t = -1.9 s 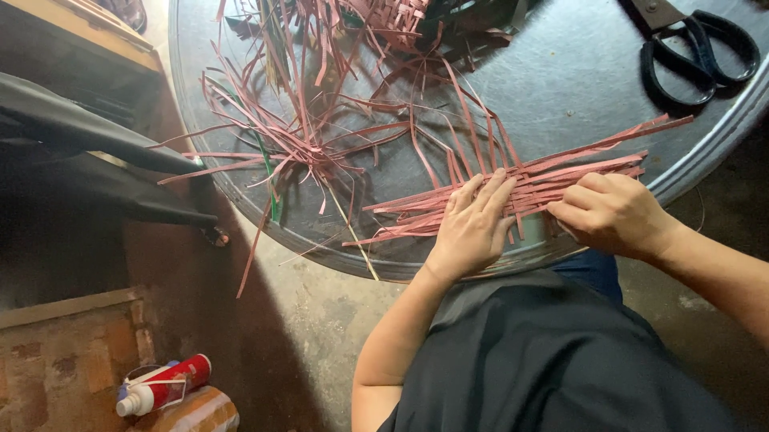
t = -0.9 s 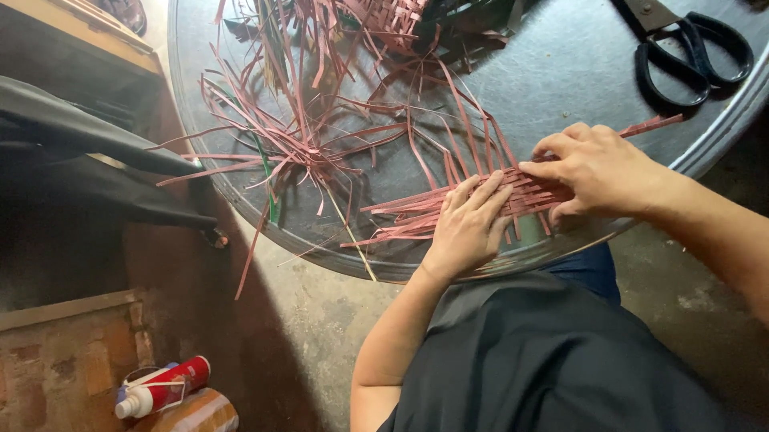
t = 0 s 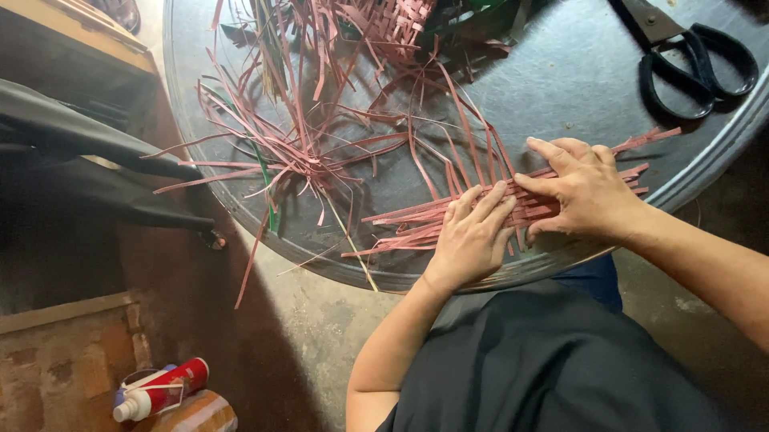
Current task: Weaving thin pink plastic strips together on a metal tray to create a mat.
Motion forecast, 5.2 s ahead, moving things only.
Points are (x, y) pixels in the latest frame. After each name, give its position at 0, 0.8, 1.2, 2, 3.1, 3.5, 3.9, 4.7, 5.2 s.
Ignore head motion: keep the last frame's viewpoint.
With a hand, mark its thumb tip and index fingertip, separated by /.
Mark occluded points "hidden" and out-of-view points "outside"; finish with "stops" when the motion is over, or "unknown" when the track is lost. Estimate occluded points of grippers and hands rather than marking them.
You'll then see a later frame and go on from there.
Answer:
pink woven strip mat: (506, 206) (503, 205) (503, 205) (488, 210) (487, 210) stops
left hand: (510, 228)/(511, 196) (510, 230)/(502, 206) (510, 231)/(503, 203) (473, 223)/(472, 214) (478, 221)/(469, 185) (447, 213)/(448, 191) (446, 212)/(443, 189) (435, 218)/(432, 187) (448, 224)/(427, 183)
right hand: (532, 240)/(519, 179) (518, 204)/(504, 168) (514, 208)/(504, 162) (503, 227)/(498, 187) (509, 245)/(498, 187) (505, 251)/(498, 189) (493, 246)/(493, 182) (460, 250)/(447, 190) (452, 247)/(430, 183)

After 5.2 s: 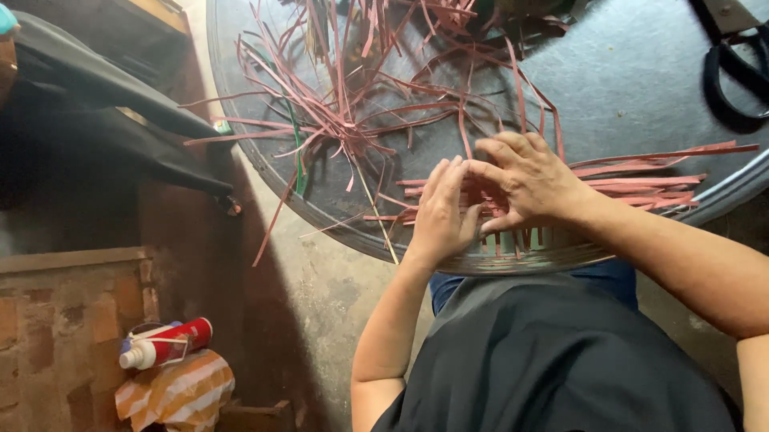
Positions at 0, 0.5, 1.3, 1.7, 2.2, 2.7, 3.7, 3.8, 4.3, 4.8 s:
left hand: (480, 207)/(466, 162) (489, 247)/(474, 238) (494, 251)/(478, 233) (496, 250)/(475, 232) (497, 251)/(476, 234) (497, 253)/(478, 234) (480, 229)/(479, 213) (482, 230)/(480, 212) (507, 222)/(507, 193) (516, 235)/(513, 199)
right hand: (481, 231)/(468, 163) (480, 240)/(457, 175) (479, 239)/(465, 192) (477, 239)/(467, 192) (479, 238)/(471, 192) (478, 240)/(472, 192) (499, 191)/(478, 154) (514, 196)/(507, 143) (523, 243)/(530, 181) (529, 247)/(527, 192)

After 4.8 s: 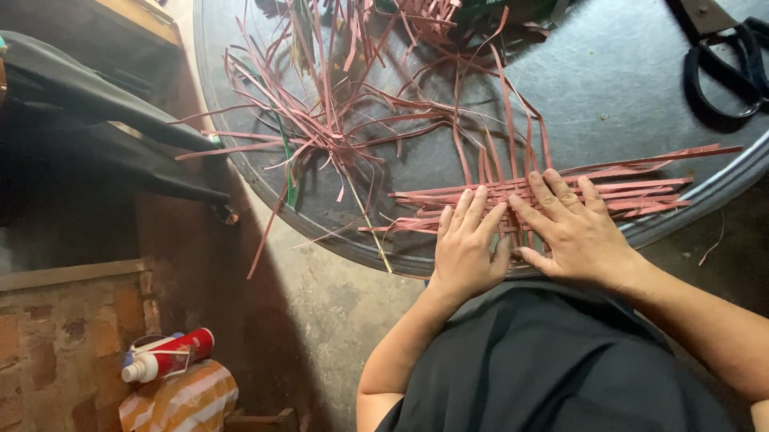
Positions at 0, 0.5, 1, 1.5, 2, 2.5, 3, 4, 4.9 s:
pink woven strip mat: (513, 204) (515, 204) (515, 208) (515, 205) (524, 209) (521, 208) (517, 209) (521, 210) (538, 206)
long pink plastic strip: hidden hidden hidden hidden hidden hidden hidden (476, 70) (624, 193)
left hand: (506, 239)/(502, 203) (501, 244)/(503, 200) (501, 242)/(509, 202) (518, 245)/(506, 200) (535, 234)/(526, 184) (533, 230)/(531, 186) (531, 236)/(538, 188) (537, 234)/(539, 184) (513, 165)/(525, 160)
right hand: (520, 250)/(516, 196) (520, 250)/(510, 205) (520, 256)/(522, 198) (524, 275)/(527, 195) (531, 264)/(548, 205) (538, 258)/(544, 203) (475, 200)/(471, 185) (484, 90)/(473, 67) (616, 205)/(631, 214)

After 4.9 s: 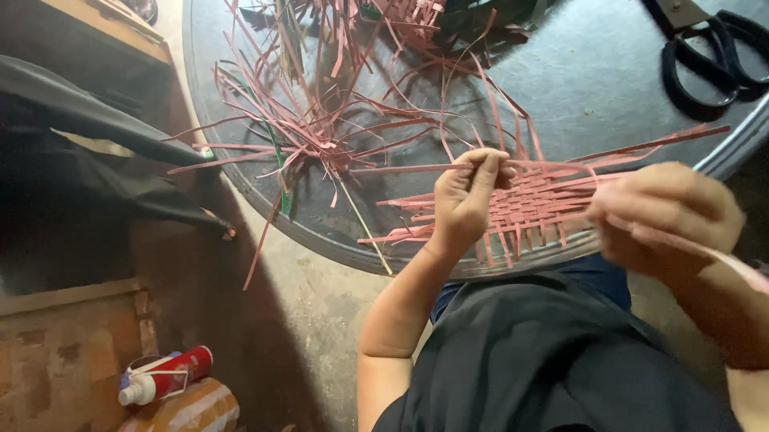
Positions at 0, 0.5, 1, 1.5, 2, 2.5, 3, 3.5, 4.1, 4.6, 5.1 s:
long pink plastic strip: (597, 186) (676, 137) (609, 177) (587, 160) (684, 140) (694, 139) (697, 129) (666, 123) (673, 125) (648, 104) (641, 116)
left hand: (492, 165)/(503, 159) (485, 166)/(497, 160) (504, 159)/(517, 152) (501, 154)/(515, 146) (528, 182)/(518, 169) (522, 184)/(510, 168) (521, 185)/(514, 161) (524, 185)/(509, 164) (527, 184)/(512, 158) (528, 183)/(508, 157) (521, 185)/(512, 154)
right hand: (591, 198)/(604, 206) outside (612, 247)/(592, 258) (626, 336)/(608, 317) (646, 150)/(627, 127) (586, 149)/(586, 142) (582, 150)/(568, 149) (560, 134)/(539, 134) (553, 134)/(538, 142) (549, 128)/(535, 136) (538, 135)/(522, 135)

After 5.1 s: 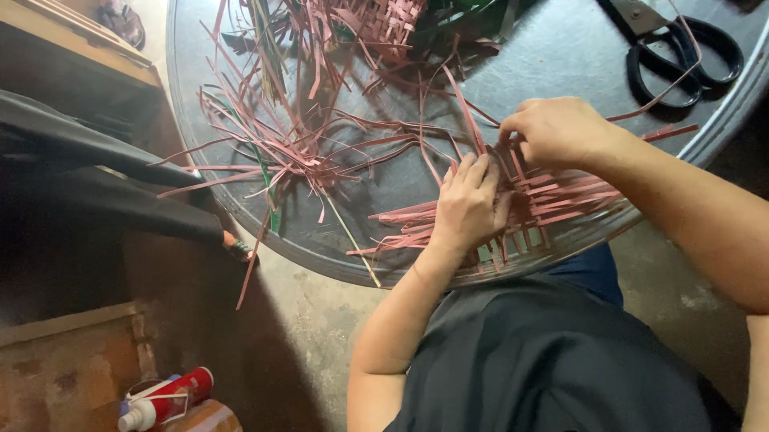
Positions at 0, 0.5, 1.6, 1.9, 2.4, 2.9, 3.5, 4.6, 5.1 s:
long pink plastic strip: (619, 118) (607, 123) (614, 129) (611, 131) (607, 137) (605, 129) (616, 122) (611, 108) (583, 130)
left hand: (509, 190)/(498, 160) (499, 194)/(495, 168) (480, 173)/(484, 159) (475, 169)/(484, 151) (477, 160)/(477, 144) (481, 161)/(479, 153) (476, 161)/(471, 161) (472, 163)/(471, 166) (469, 164)/(471, 164)
right hand: (522, 141)/(507, 141) (497, 147)/(503, 145) (509, 140)/(502, 145) (506, 142)/(503, 141) (505, 144)/(502, 142) (504, 147)/(501, 134) (535, 139)/(538, 131) (542, 150)/(534, 149) (502, 162)/(491, 157)

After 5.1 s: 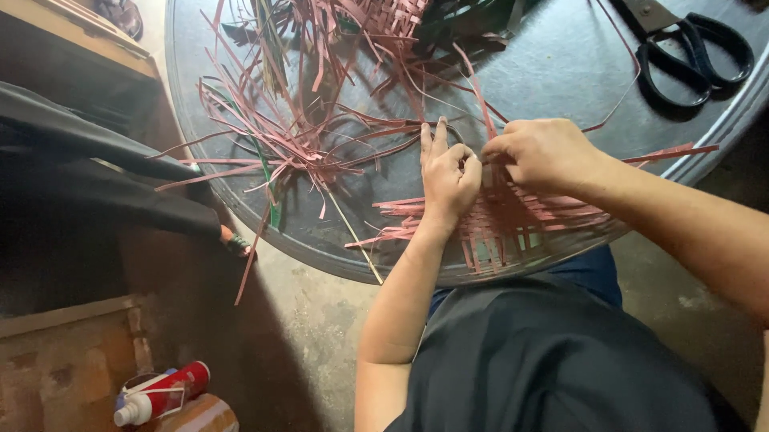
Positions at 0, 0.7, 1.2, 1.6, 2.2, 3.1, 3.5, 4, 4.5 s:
long pink plastic strip: (589, 130) (575, 126) (560, 125) (559, 124) stops
left hand: (471, 162)/(473, 162) (463, 153)/(465, 153) (456, 166)/(458, 161) (453, 167)/(457, 164) (456, 163)/(462, 158) (458, 151)/(452, 155) (468, 149)/(459, 144) (463, 170)/(461, 166) (464, 174)/(457, 168)
right hand: (505, 161)/(494, 155) (488, 165)/(491, 158) stops

